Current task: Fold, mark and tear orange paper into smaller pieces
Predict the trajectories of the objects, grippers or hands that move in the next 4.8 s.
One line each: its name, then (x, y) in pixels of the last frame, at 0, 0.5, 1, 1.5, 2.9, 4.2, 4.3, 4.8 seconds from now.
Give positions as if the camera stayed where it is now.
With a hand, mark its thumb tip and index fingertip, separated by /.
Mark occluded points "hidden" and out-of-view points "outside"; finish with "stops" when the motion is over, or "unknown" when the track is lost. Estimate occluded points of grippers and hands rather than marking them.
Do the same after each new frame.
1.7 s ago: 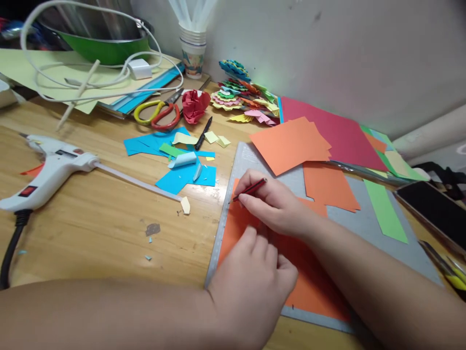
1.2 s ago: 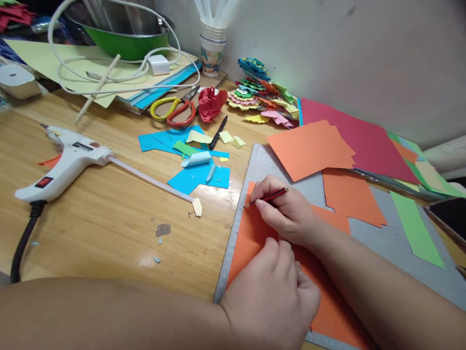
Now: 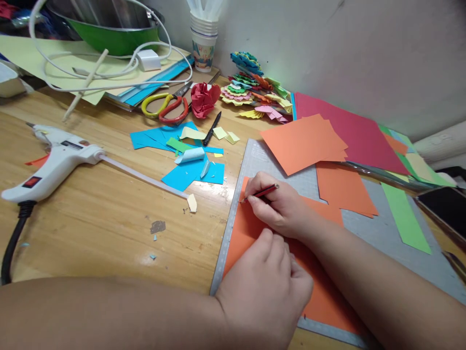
short red pencil: (261, 193) (263, 191) (273, 177) (298, 173) outside (403, 246) stops
large orange paper sheet: (295, 253) (295, 252) (294, 249) (298, 254) (404, 287) (439, 266) outside (344, 295)
left hand: (293, 291)/(287, 265) (294, 296)/(288, 265) (293, 295)/(288, 264) (292, 349)/(284, 333) (350, 314)/(287, 245) (403, 344)/(334, 310) (421, 337)/(355, 312) outside/(324, 345)
right hand: (253, 200)/(252, 204) (254, 199)/(253, 202) (262, 180)/(261, 184) (294, 186)/(288, 179) outside outside outside outside/(389, 336)

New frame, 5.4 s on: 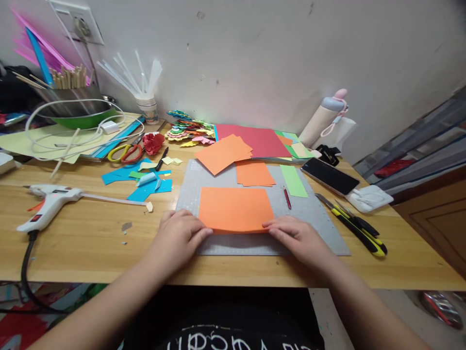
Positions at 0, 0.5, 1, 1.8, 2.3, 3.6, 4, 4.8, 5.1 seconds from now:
large orange paper sheet: (237, 214) (239, 205) (237, 204) (236, 205) (235, 204) (235, 204) (236, 205) stops
left hand: (210, 230)/(208, 238) (211, 208)/(203, 216) (207, 206)/(203, 206) (198, 198)/(202, 199) (199, 198)/(202, 200) (206, 207)/(204, 202) stops
right hand: (271, 230)/(265, 233) (222, 236)/(209, 218) (213, 239)/(201, 221) unknown

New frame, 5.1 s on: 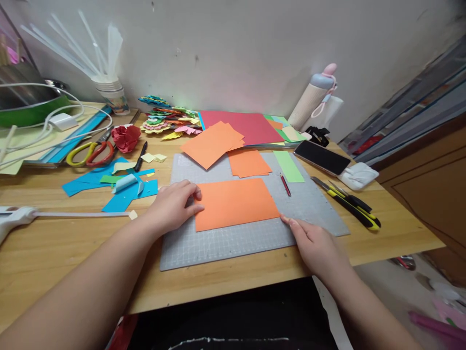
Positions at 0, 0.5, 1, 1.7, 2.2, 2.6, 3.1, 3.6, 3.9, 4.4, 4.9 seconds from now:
large orange paper sheet: (234, 203) (233, 203) (233, 201) (229, 197) (232, 194) (237, 197) (257, 198) (225, 232) (213, 252) (253, 241) (265, 227)
left hand: (202, 205)/(198, 200) (197, 198)/(200, 201) (183, 187)/(189, 188) (212, 220)/(213, 217) (210, 213)/(213, 219) (209, 210)/(211, 216) (201, 193)/(195, 202) (203, 203)/(207, 203) (204, 216)/(205, 222) (198, 225)/(199, 226) (207, 193)/(208, 205)
right hand: (290, 221)/(281, 218) (267, 217)/(258, 204) (214, 236)/(200, 226) (234, 218)/(225, 214) (221, 215)/(218, 220) (277, 212)/(274, 214) (351, 175)/(338, 179) (250, 196)/(247, 201) (238, 203)/(237, 211) (285, 200)/(284, 205) (314, 196)/(312, 197)

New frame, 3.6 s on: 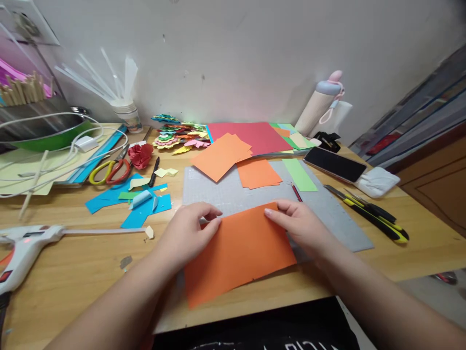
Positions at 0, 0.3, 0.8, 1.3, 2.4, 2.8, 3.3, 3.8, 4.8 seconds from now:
large orange paper sheet: (240, 249) (230, 270) (270, 258) (281, 242) (223, 213) (243, 226) (244, 238) (243, 228) (244, 221)
left hand: (217, 219)/(220, 218) (218, 232)/(220, 239) (213, 241)/(214, 243) (221, 209)/(222, 221) (228, 215)/(231, 199) (200, 225)/(192, 229) (216, 280)/(209, 237) (210, 258)/(212, 256) (232, 248)/(249, 243)
right hand: (264, 211)/(260, 216) (252, 219)/(252, 226) (300, 215)/(300, 219) (332, 210)/(329, 210) (252, 264)/(240, 232) (296, 242)/(276, 246) (299, 251)/(271, 243) (293, 243)/(287, 243) (261, 267)/(249, 247)

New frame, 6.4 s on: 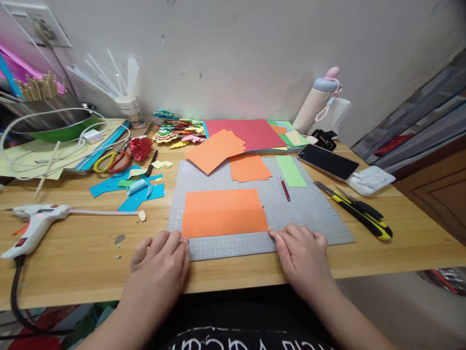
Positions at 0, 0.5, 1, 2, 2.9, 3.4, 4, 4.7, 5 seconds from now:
large orange paper sheet: (224, 213) (222, 211) (220, 211) (223, 211) (224, 211) (223, 212) (220, 211) (229, 208) (238, 197)
left hand: (186, 248)/(183, 253) (217, 243)/(222, 232) (211, 240)/(217, 235) (209, 242)/(219, 238) (177, 242)/(199, 241) (147, 245)/(179, 245) (186, 224)/(183, 223) (204, 163)/(203, 153) (194, 171)/(184, 162)
right hand: (278, 236)/(269, 237) (235, 242)/(226, 236) (235, 240)/(227, 239) (264, 251)/(250, 233) (256, 251)/(245, 233) (256, 251)/(245, 233) (242, 226)/(236, 212) (277, 197)/(259, 200) (286, 198)/(275, 181)

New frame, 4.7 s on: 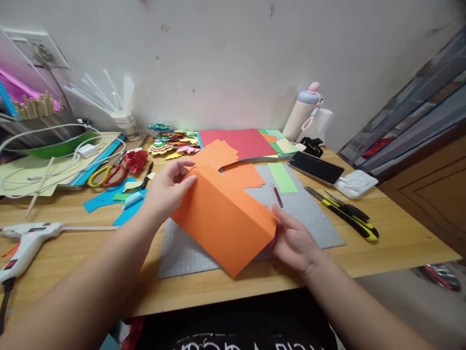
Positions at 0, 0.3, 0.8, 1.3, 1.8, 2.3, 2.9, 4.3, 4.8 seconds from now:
large orange paper sheet: (224, 219) (232, 208) (233, 218) (230, 238) (224, 216) (236, 247) (237, 247) (230, 232) (231, 233)
left hand: (199, 176)/(198, 166) (190, 185)/(180, 177) (182, 203)/(175, 209) (190, 209)/(188, 198) (184, 224)/(187, 213) (212, 218)/(208, 194) (214, 210)/(222, 199) unknown
right hand: (269, 205)/(253, 209) (276, 207)/(266, 191) (294, 245)/(277, 245) (253, 279)/(231, 275) (309, 256)/(391, 239) (254, 203)/(261, 181) (257, 200)/(253, 196) (259, 200)/(255, 190) (263, 220)/(268, 207)

